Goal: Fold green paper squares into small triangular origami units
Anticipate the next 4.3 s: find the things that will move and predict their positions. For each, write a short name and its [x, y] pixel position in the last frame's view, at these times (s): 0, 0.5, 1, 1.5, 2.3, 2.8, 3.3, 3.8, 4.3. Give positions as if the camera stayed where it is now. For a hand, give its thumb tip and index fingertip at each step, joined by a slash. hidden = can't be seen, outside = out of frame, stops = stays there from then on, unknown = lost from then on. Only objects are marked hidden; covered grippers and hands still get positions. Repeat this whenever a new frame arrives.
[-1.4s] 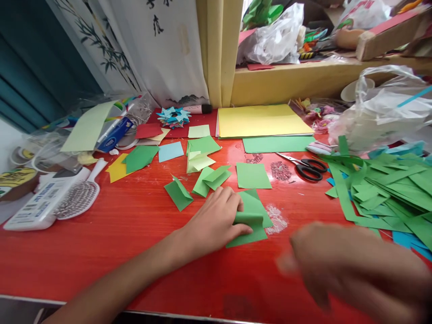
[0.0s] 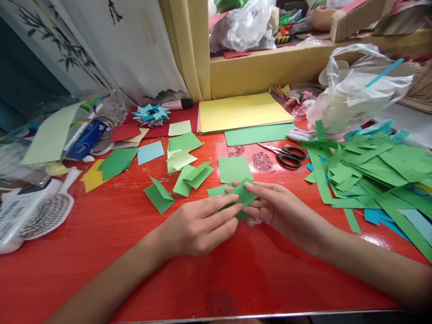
green paper square: [242, 195] [232, 224] [230, 214] [230, 217] [232, 225] [238, 236] [236, 231] [244, 204] [243, 202]
left hand: [229, 228]/[235, 227] [235, 211]/[238, 200] [229, 200]/[230, 189] [232, 202]/[228, 198] [229, 201]/[219, 208] [236, 211]/[220, 219] [238, 217]/[225, 223] [233, 214]/[220, 219] [232, 214]/[219, 219]
right hand: [248, 183]/[235, 187] [236, 211]/[226, 181] [240, 201]/[232, 214] [239, 200]/[228, 206] [237, 203]/[236, 217] [238, 204]/[256, 222] [237, 199]/[246, 211] [246, 174]/[254, 186] [244, 173]/[250, 185]

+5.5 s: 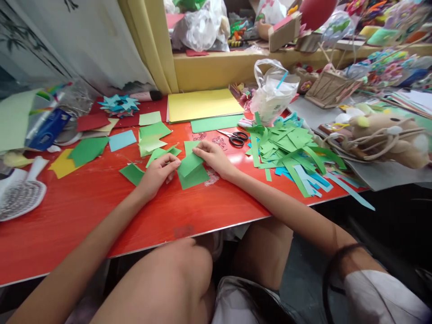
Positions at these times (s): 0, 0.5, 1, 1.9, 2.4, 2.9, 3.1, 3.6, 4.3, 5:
green paper square: [190, 165] [175, 162] [147, 149] [142, 159] stops
green paper square: [195, 178] [195, 178] [186, 185] [192, 199] [185, 172] [195, 167] [196, 168] [190, 181] stops
left hand: [182, 164]/[180, 168] [160, 152]/[160, 163] [135, 143]/[137, 145] [183, 184]/[179, 184] [168, 163]/[161, 160] [182, 184]/[190, 179] [186, 186]/[194, 181] [186, 171]/[185, 165] [183, 169]/[180, 172] [183, 170]/[179, 173]
right hand: [193, 149]/[199, 156] [195, 148]/[197, 160] [183, 196]/[175, 183] [191, 165]/[190, 166] [188, 166]/[182, 168] [196, 154]/[188, 163] [190, 162]/[193, 168] [186, 169]/[187, 168] [187, 167]/[201, 176] [187, 167]/[200, 176]

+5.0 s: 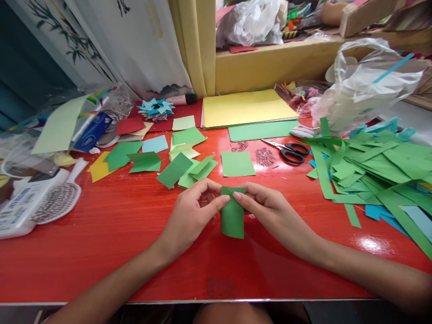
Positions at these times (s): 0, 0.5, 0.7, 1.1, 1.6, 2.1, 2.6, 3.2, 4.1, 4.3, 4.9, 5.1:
green paper square: [232, 212] [230, 219] [232, 219] [232, 227] [232, 215] [251, 132] [213, 145] stops
green paper square: [238, 164] [238, 164] [238, 164] [238, 164] [238, 164] [238, 164] [229, 177] [229, 198] [241, 198] [239, 192] [236, 195] [235, 194]
left hand: [228, 196]/[221, 198] [227, 196]/[219, 204] [228, 195]/[219, 203] [232, 204]/[221, 213] [232, 201]/[225, 208] [236, 215]/[233, 225] [227, 201]/[227, 208] [208, 198]/[224, 193] [224, 207]/[236, 202] [227, 200]/[230, 204] [228, 195]/[224, 184] [228, 194]/[224, 187]
right hand: [235, 194]/[251, 209] [232, 198]/[241, 213] [232, 198]/[242, 212] [229, 199]/[231, 207] [234, 185]/[239, 195] [266, 118]/[263, 125] [241, 196]/[223, 181] [247, 172]/[236, 185] [250, 186]/[241, 184] [252, 184]/[234, 183] [240, 199]/[233, 192] [239, 195]/[234, 193]

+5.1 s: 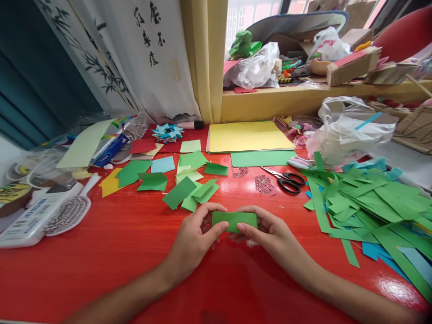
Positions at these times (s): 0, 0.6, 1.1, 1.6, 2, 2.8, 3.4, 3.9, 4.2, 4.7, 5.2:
green paper square: [234, 221] [234, 224] [230, 246] [238, 249] [238, 250] [233, 261] [228, 240] [217, 231] [220, 216] [236, 190] hidden
folded green paper: [152, 182] [152, 182] [152, 182] [152, 182] [152, 182] [152, 182] [152, 182] [157, 180] [171, 175] [218, 215] [218, 215]
left hand: [228, 221]/[225, 213] [228, 223]/[223, 222] [233, 235]/[233, 236] [229, 231]/[224, 237] [230, 228]/[227, 238] [227, 231]/[225, 240] [216, 212]/[216, 216] [144, 171]/[148, 169] [145, 192]/[149, 183] [167, 185]/[174, 171] [159, 192]/[159, 198]
right hand: [238, 224]/[234, 220] [237, 223]/[236, 226] [233, 239]/[227, 216] [237, 227]/[234, 205] [236, 228]/[234, 207] [229, 247]/[222, 223] [233, 229]/[236, 238] [249, 216]/[257, 233] [226, 258]/[217, 234] [239, 230]/[225, 208] [226, 196]/[209, 192]

